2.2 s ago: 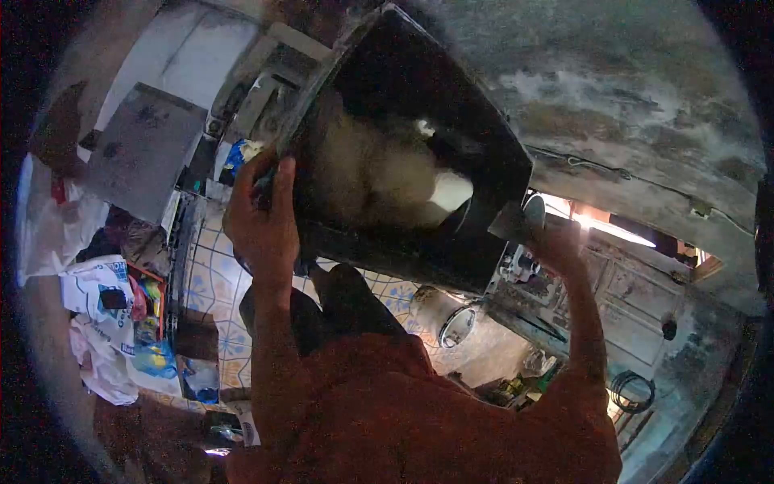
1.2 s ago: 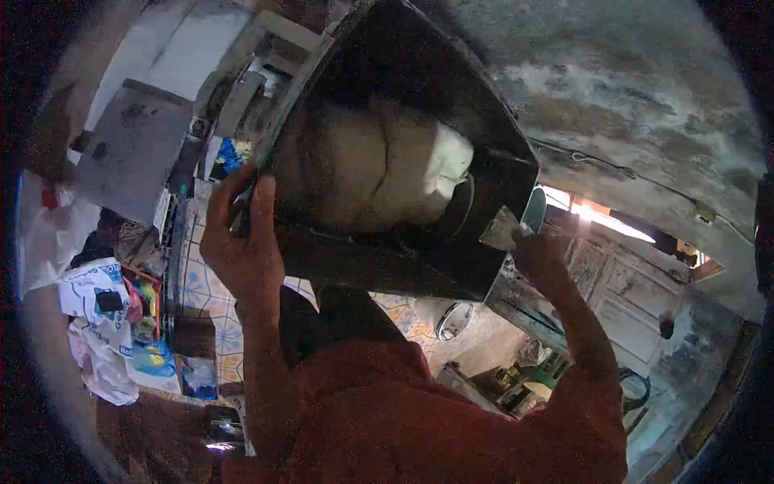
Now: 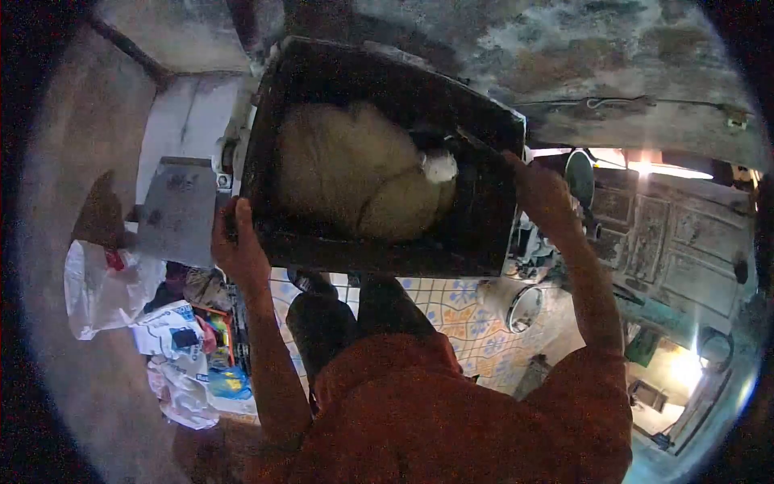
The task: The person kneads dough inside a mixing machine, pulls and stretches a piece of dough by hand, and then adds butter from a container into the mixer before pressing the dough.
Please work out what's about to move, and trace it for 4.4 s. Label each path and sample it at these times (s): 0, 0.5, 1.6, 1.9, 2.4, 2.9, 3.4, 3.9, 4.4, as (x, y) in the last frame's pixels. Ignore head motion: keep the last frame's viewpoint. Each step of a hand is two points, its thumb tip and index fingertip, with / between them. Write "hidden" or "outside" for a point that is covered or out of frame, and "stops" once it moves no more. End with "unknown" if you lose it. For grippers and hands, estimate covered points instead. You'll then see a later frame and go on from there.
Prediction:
metal dough scraper: (481, 145) hidden (238, 332) (209, 300) (189, 292) hidden hidden hidden hidden
left hand: (243, 198)/(237, 198) (241, 199)/(238, 201) (331, 381)/(336, 384) (303, 395)/(307, 394) (276, 389)/(280, 388) (203, 300)/(196, 286) (253, 188)/(235, 193) (253, 186)/(239, 195) (252, 187)/(238, 200)
right hand: (522, 178)/(509, 148) (470, 223)/(460, 204) (260, 342)/(256, 319) (220, 305)/(218, 294) (230, 298)/(230, 289) (323, 304)/(327, 292) (500, 231)/(517, 217) (492, 231)/(506, 216) (403, 214)/(393, 194)

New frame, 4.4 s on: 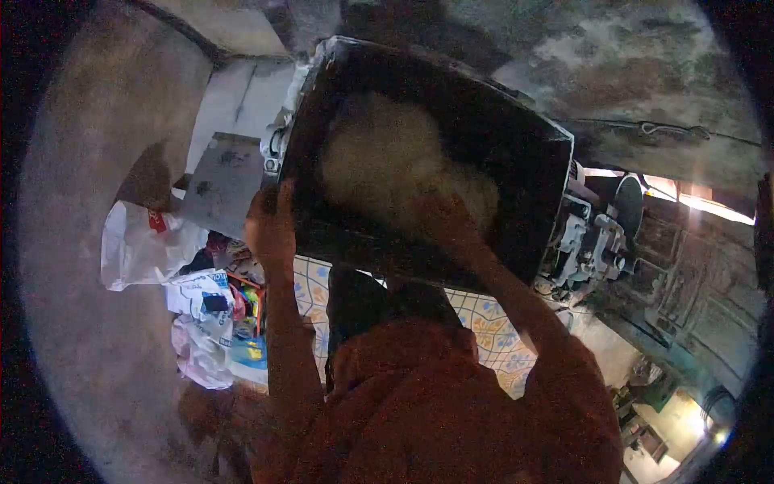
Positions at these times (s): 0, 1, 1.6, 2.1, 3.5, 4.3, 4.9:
large dough mass: (399, 167) (400, 173) (389, 164) (378, 173) (387, 165) (390, 164) (374, 176)
right hand: (438, 222)/(430, 200) (455, 216)/(450, 186) (442, 224)/(431, 209) (452, 172)/(437, 156) (469, 212)/(468, 199) (428, 231)/(411, 217) (462, 202)/(445, 187)

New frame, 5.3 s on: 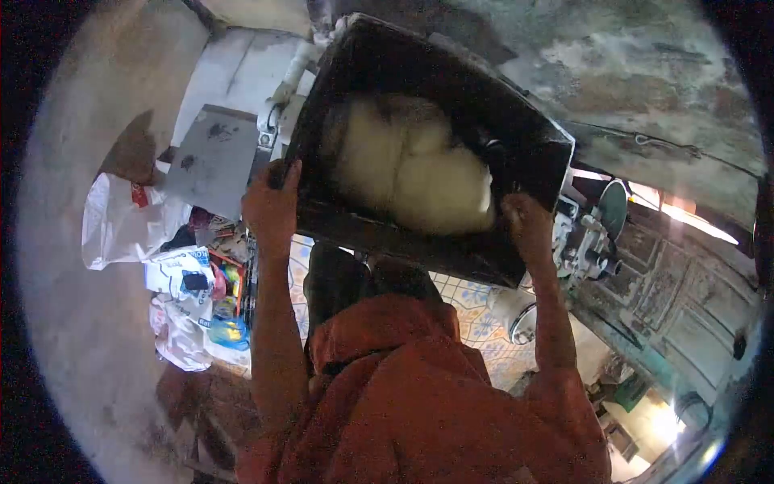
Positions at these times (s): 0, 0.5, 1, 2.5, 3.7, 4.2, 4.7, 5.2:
large dough mass: (411, 165) (411, 165) (398, 160) (385, 149) (392, 157) (387, 152) (385, 163) (405, 157)
right hand: (509, 204)/(510, 193) (487, 204)/(488, 198) (439, 181)/(444, 149) (441, 218)/(435, 202) (473, 181)/(476, 168) (410, 200)/(395, 189) (456, 169)/(436, 150) (501, 182)/(505, 170)

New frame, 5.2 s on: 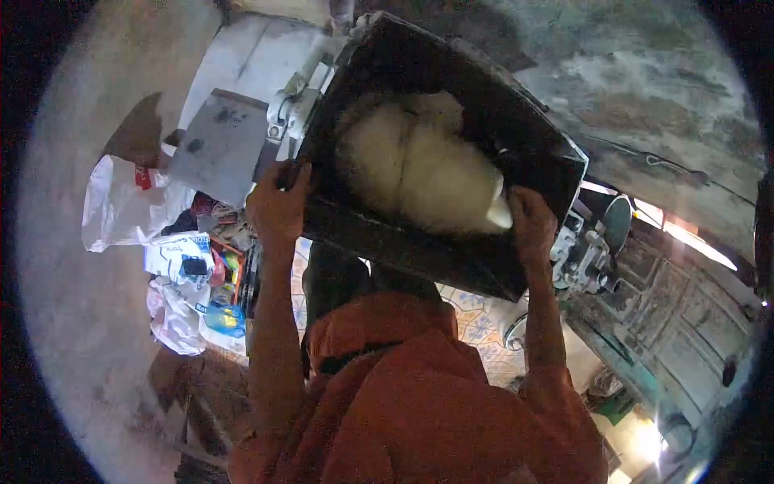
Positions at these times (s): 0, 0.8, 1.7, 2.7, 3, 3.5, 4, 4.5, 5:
right hand: (512, 198)/(517, 185) (482, 214)/(484, 208) (473, 213)/(475, 199) (482, 206)/(486, 193) (481, 216)/(480, 202) (442, 185)/(431, 170) (435, 226)/(427, 214) (457, 200)/(441, 179) (500, 223)/(505, 215)

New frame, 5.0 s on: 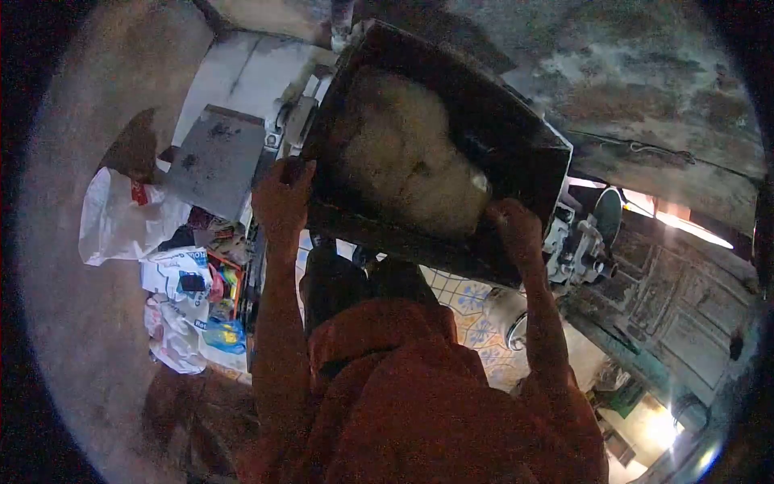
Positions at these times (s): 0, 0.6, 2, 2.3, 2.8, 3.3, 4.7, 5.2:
large dough mass: (409, 155) (409, 155) (421, 165) (405, 161) (405, 164) (405, 158) (430, 168) (430, 168)
small piece of dough: hidden hidden hidden hidden hidden hidden (432, 315) (383, 306)
left hand: (313, 162)/(298, 163) (313, 161)/(294, 160) (310, 162)/(293, 160) (310, 162)/(292, 159) (311, 159)/(295, 161) (309, 161)/(292, 159) (437, 338)/(438, 292) (378, 307)/(381, 283)
right hand: (495, 209)/(499, 202) (470, 223)/(469, 212) (480, 211)/(481, 202) (479, 220)/(474, 201) (475, 185)/(473, 176) (451, 224)/(445, 210) (421, 314)/(489, 250) (452, 342)/(500, 316)

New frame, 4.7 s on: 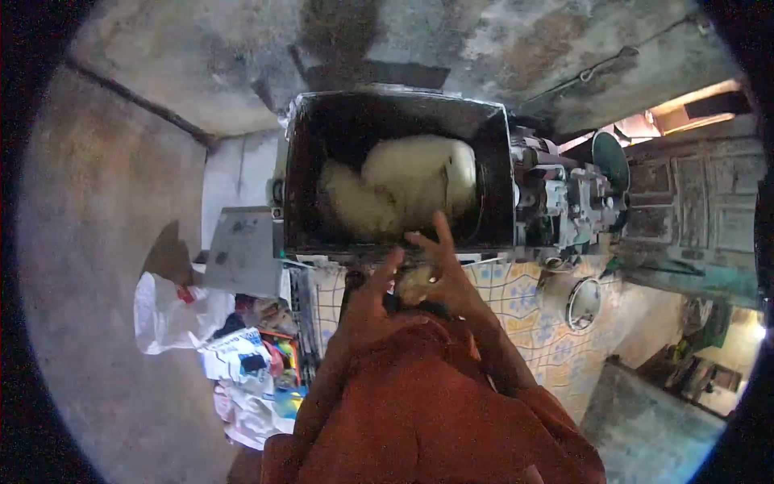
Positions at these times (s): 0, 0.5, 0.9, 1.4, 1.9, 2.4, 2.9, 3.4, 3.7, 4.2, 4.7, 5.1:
small piece of dough: (414, 284) (368, 287) (405, 330) (447, 384) (474, 403) (443, 368) (453, 365) (454, 399) (457, 378) (459, 400) (446, 399) (449, 410)
left hand: (417, 298)/(401, 257) (360, 286)/(362, 270) (402, 335)/(393, 277) (451, 391)/(454, 372) (466, 411)/(476, 391) (452, 379)/(459, 363) (462, 369)/(468, 354) (455, 406)/(449, 401) (473, 378)/(477, 353) (453, 396)/(453, 350) (446, 392)/(447, 384) (455, 406)/(456, 396)
right hand: (406, 287)/(439, 212) (448, 308)/(479, 266) (415, 341)/(422, 312) (448, 393)/(457, 380) (474, 401)/(520, 390) (467, 391)/(521, 375) (487, 384)/(526, 373) (434, 408)/(504, 369) (469, 422)/(512, 377) (457, 403)/(465, 390) (456, 409)/(453, 401) (463, 414)/(452, 396)

